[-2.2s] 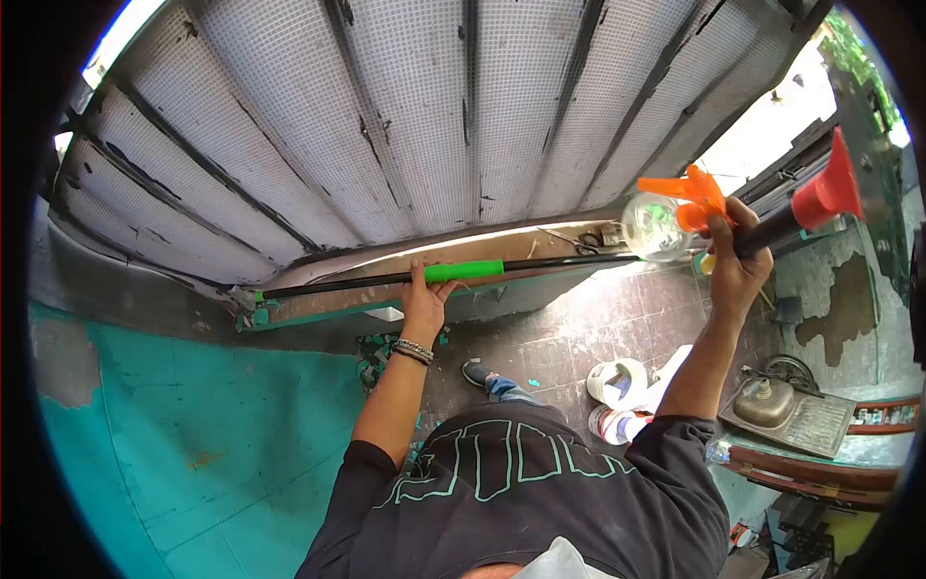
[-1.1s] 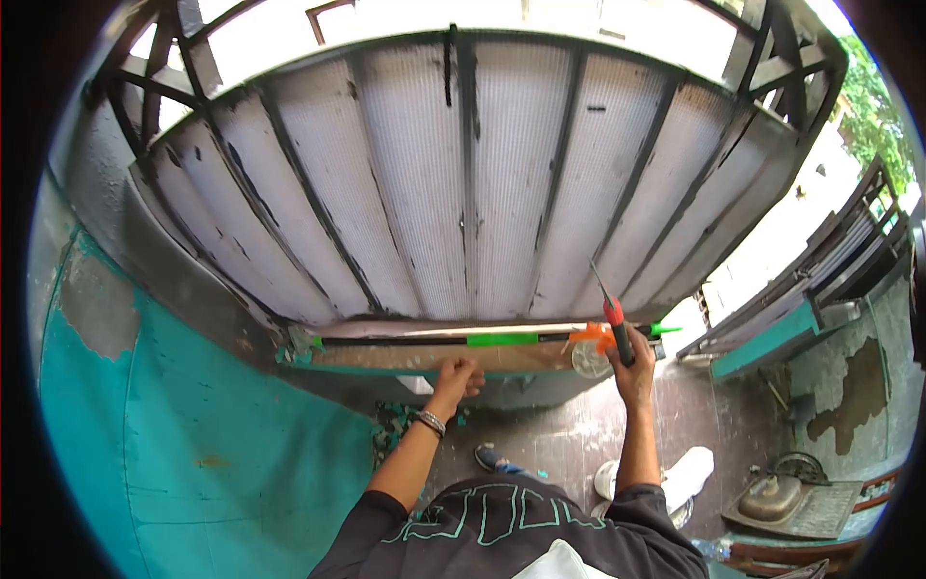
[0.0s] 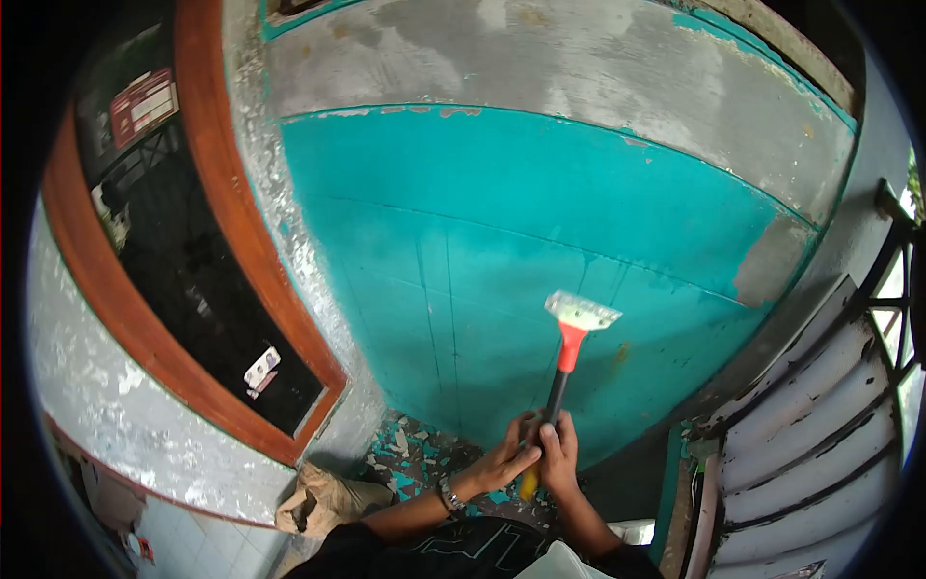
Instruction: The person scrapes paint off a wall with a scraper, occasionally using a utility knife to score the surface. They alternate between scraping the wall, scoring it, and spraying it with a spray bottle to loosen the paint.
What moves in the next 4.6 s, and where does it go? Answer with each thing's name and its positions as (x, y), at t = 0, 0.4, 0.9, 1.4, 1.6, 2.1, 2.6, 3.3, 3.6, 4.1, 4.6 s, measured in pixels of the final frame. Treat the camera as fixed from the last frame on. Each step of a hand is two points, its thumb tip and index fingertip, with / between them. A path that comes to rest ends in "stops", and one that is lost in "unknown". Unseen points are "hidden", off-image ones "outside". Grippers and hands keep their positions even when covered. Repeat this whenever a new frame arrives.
paint scraper with red neck and black-yellow handle: (557, 394) (561, 287) (738, 189) (724, 171) (690, 162) (784, 251) (812, 231) (800, 216) (799, 214) (780, 205) (712, 169)
left hand: (539, 444)/(547, 422) (553, 402)/(555, 384) (470, 447)/(456, 435) (428, 523)/(415, 516) (428, 514)/(413, 508) (451, 424)/(444, 417) (451, 455)/(442, 444) (418, 490)/(406, 488) (425, 493)/(412, 489) (441, 472)/(428, 468) (433, 487)/(419, 484)
right hand: (541, 424)/(538, 411) (555, 313)/(554, 289) (751, 213)/(744, 169) (738, 194)/(726, 151) (707, 185)/(692, 144) (782, 271)/(777, 235) (814, 241)/(812, 214) (800, 224)/(799, 194) (798, 223)/(796, 194) (780, 215)/(779, 183) (715, 180)/(712, 148)

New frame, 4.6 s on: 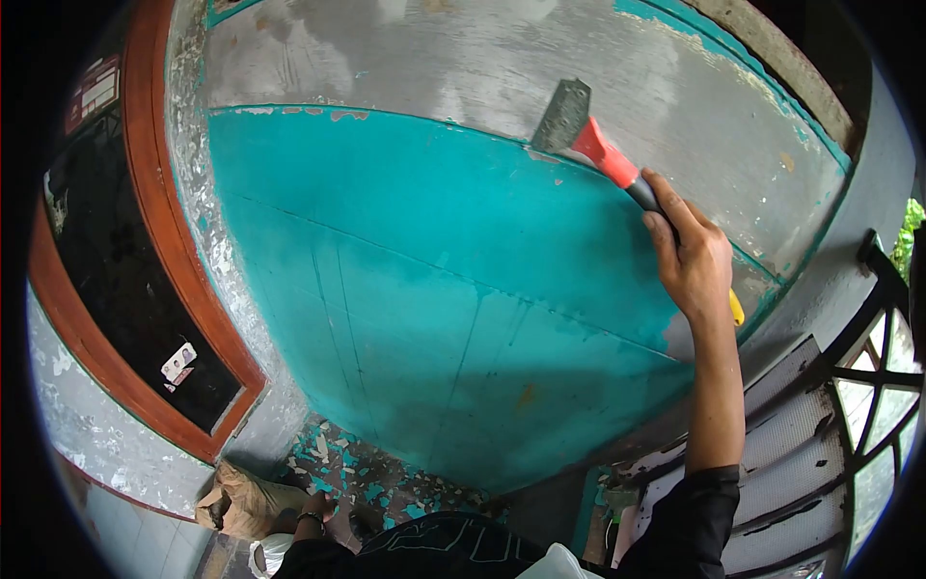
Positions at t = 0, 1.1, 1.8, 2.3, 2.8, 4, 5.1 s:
paint scraper with red neck and black-yellow handle: (647, 198) (375, 111) (282, 99) (238, 102) (231, 107) (597, 186) (700, 235)
left hand: (336, 502)/(324, 497) (288, 525)/(279, 524) (286, 530)/(279, 531) (275, 536)/(270, 540) (289, 554)/(283, 557) (304, 484)/(302, 484) (282, 481)/(274, 478)
right hand: (648, 213)/(650, 171) (378, 120)/(378, 91) (281, 107)/(288, 84) (235, 109)/(242, 91) (221, 117)/(233, 103) (589, 196)/(599, 161) (691, 243)/(701, 205)

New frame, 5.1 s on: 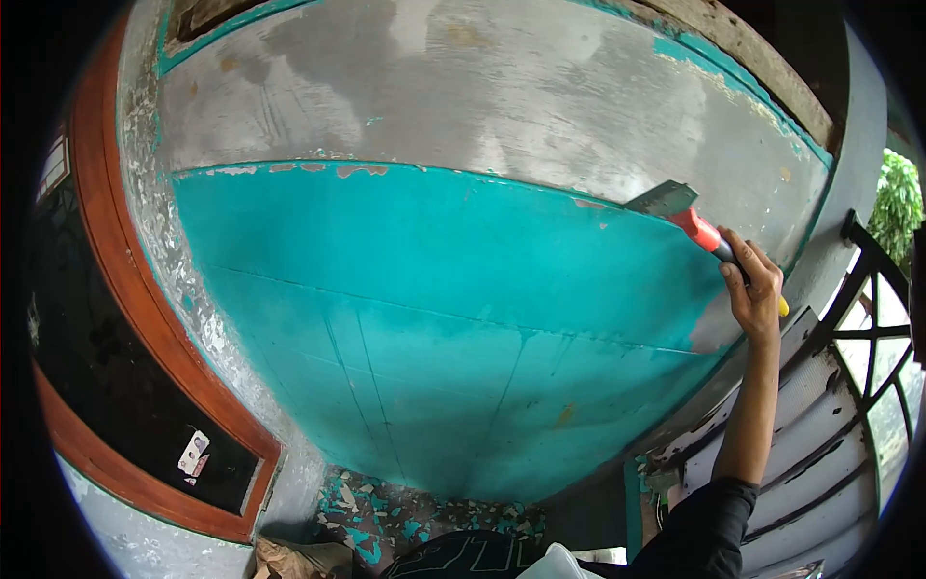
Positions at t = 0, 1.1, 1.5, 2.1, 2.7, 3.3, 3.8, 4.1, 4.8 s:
paint scraper with red neck and black-yellow handle: (725, 253) (695, 248) (653, 222) (703, 283) (783, 290) (779, 284) (766, 280) (749, 255) (732, 239)
left hand: (326, 541)/(317, 539) (329, 553)/(324, 549) (338, 559)/(335, 555) (345, 536)/(344, 539) (346, 529)/(342, 530) (369, 512)/(359, 509) (389, 557)/(377, 553) (385, 563)/(377, 563) (351, 509)/(340, 503)
right hand: (718, 261)/(724, 226) (697, 254)/(693, 240) (654, 231)/(659, 215) (701, 290)/(702, 303) (779, 299)/(783, 284) (778, 293)/(786, 272) (762, 290)/(768, 266) (744, 262)/(750, 242) (735, 250)/(741, 230)

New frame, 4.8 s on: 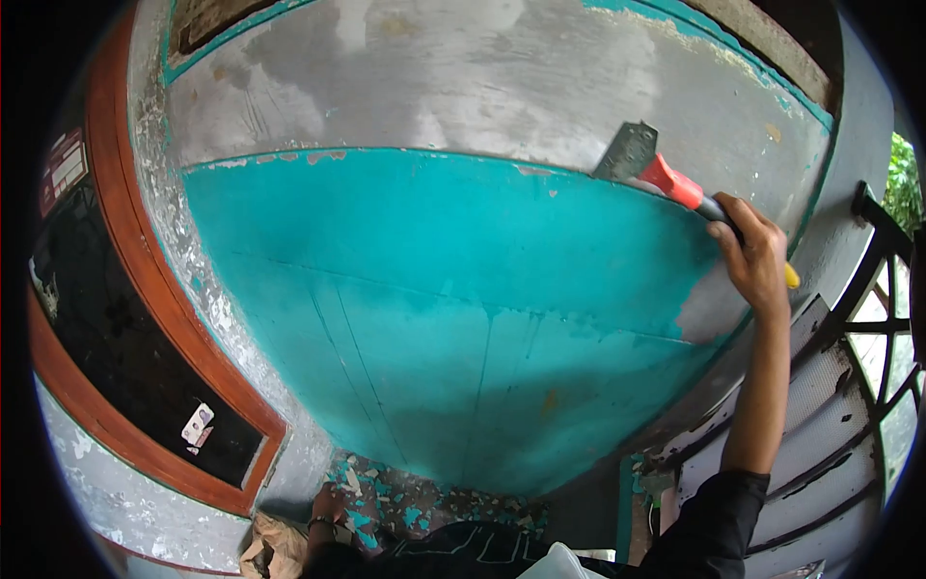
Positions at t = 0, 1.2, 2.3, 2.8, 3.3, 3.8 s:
paint scraper with red neck and black-yellow handle: (712, 210) (688, 216) (602, 179) (378, 384) (381, 498) (321, 434)
left hand: (341, 490)/(332, 484) (321, 517)/(313, 517) (334, 556)/(329, 553) (374, 520)/(370, 516) (330, 552)/(324, 549) (358, 514)/(332, 491)
right hand: (715, 222)/(722, 200) (672, 224)/(685, 200) (596, 194)/(608, 171) (372, 400)/(374, 386) (391, 510)/(385, 500) (310, 452)/(313, 433)

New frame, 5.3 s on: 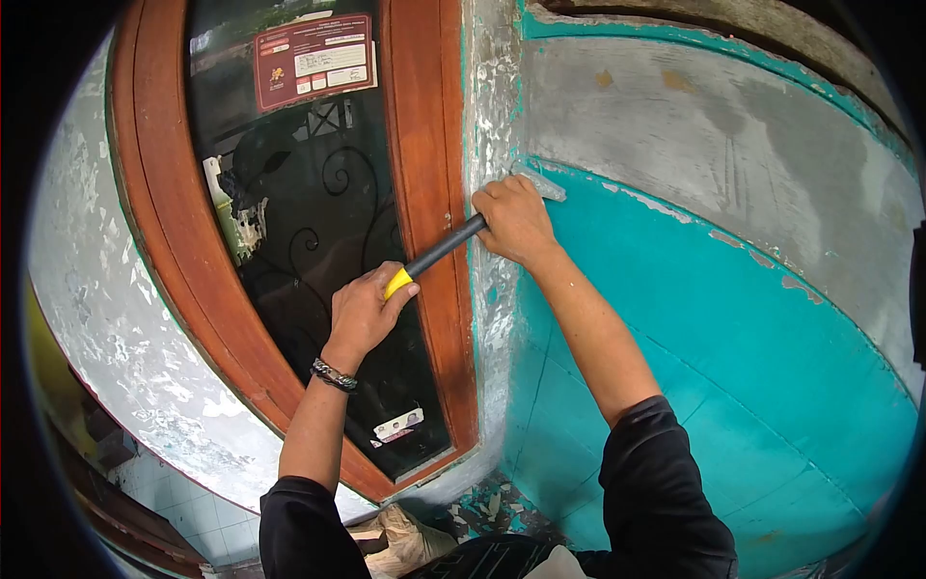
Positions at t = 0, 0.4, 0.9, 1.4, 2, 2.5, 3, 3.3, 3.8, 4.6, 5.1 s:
paint scraper with red neck and black-yellow handle: (472, 227) (484, 239) (497, 235) (493, 236) (467, 220) (466, 215) (468, 212) (482, 223) (505, 234) (550, 253) (622, 298)
left hand: (415, 285)/(400, 273) (440, 300)/(426, 290) (451, 291)/(438, 280) (446, 294)/(434, 283) (416, 260)/(402, 247) (415, 254)/(401, 243) (416, 249)/(401, 239) (426, 265)/(412, 252) (451, 283)/(431, 268) (480, 308)/(460, 287) (547, 369)/(522, 343)
right hand: (482, 221)/(484, 210) (497, 224)/(496, 219) (511, 213)/(508, 212) (510, 218)/(507, 213) (476, 210)/(481, 209) (482, 210)/(488, 206) (488, 210)/(495, 208) (501, 221)/(510, 217) (522, 232)/(532, 226) (569, 254)/(575, 247) (637, 293)/(639, 284)

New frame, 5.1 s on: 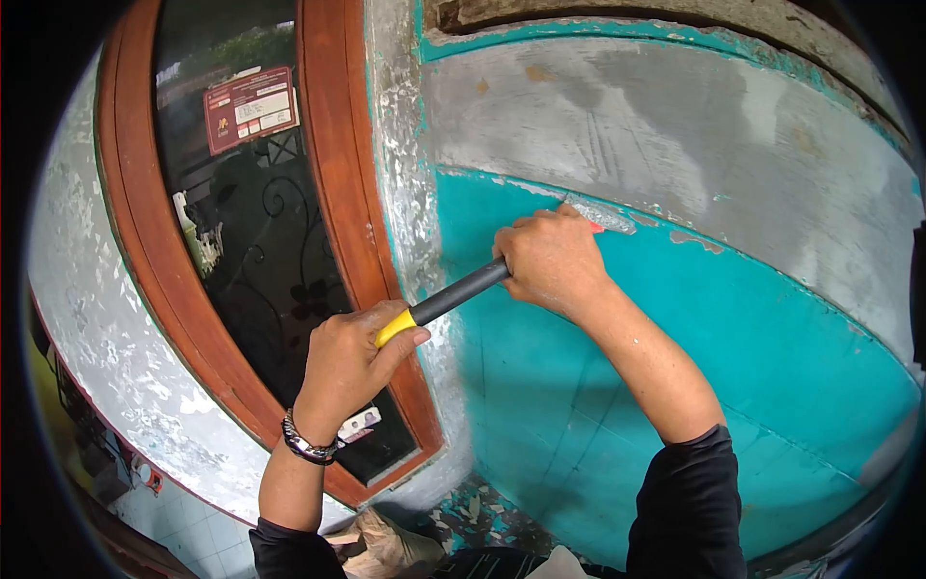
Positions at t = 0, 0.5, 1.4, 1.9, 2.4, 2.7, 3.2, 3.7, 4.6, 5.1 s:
paint scraper with red neck and black-yellow handle: (492, 272) (637, 358) (818, 499) hidden hidden (859, 496) hidden hidden hidden hidden
left hand: (420, 334)/(403, 315) (545, 458)/(539, 431) outside/(720, 539) (551, 566)/(564, 533) (642, 446)/(646, 394) (652, 447)/(651, 392) (866, 485)/(880, 449) unknown
right hand: (517, 268)/(516, 259) (641, 335)/(646, 335) (775, 540)/(809, 506) unknown

